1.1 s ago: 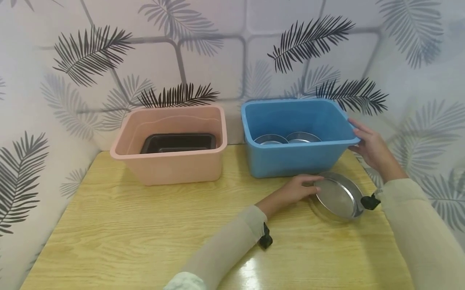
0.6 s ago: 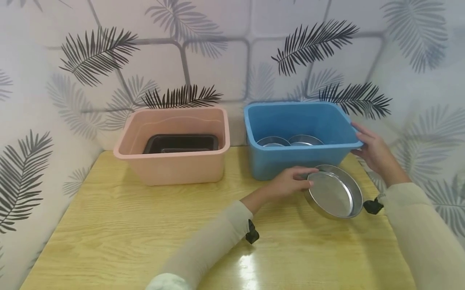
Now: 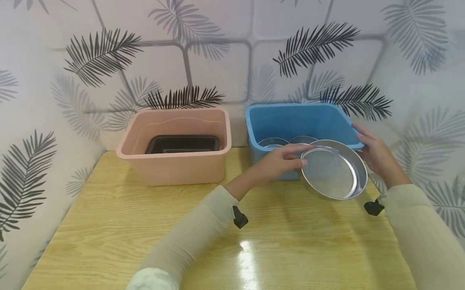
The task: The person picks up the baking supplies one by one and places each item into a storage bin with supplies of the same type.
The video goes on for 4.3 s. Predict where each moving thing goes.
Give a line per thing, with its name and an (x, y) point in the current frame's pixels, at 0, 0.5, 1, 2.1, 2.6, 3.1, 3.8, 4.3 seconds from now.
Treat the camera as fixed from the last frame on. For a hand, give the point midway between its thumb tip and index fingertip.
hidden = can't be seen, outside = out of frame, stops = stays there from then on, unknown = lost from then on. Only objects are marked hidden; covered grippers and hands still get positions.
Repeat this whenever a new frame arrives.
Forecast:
round silver cake pan: (333, 170) (316, 140) (293, 120) (275, 134) (274, 134) (273, 134) (274, 139) (274, 139)
left hand: (305, 155) (291, 128) (274, 111) (271, 123) (267, 118) (263, 116) stops

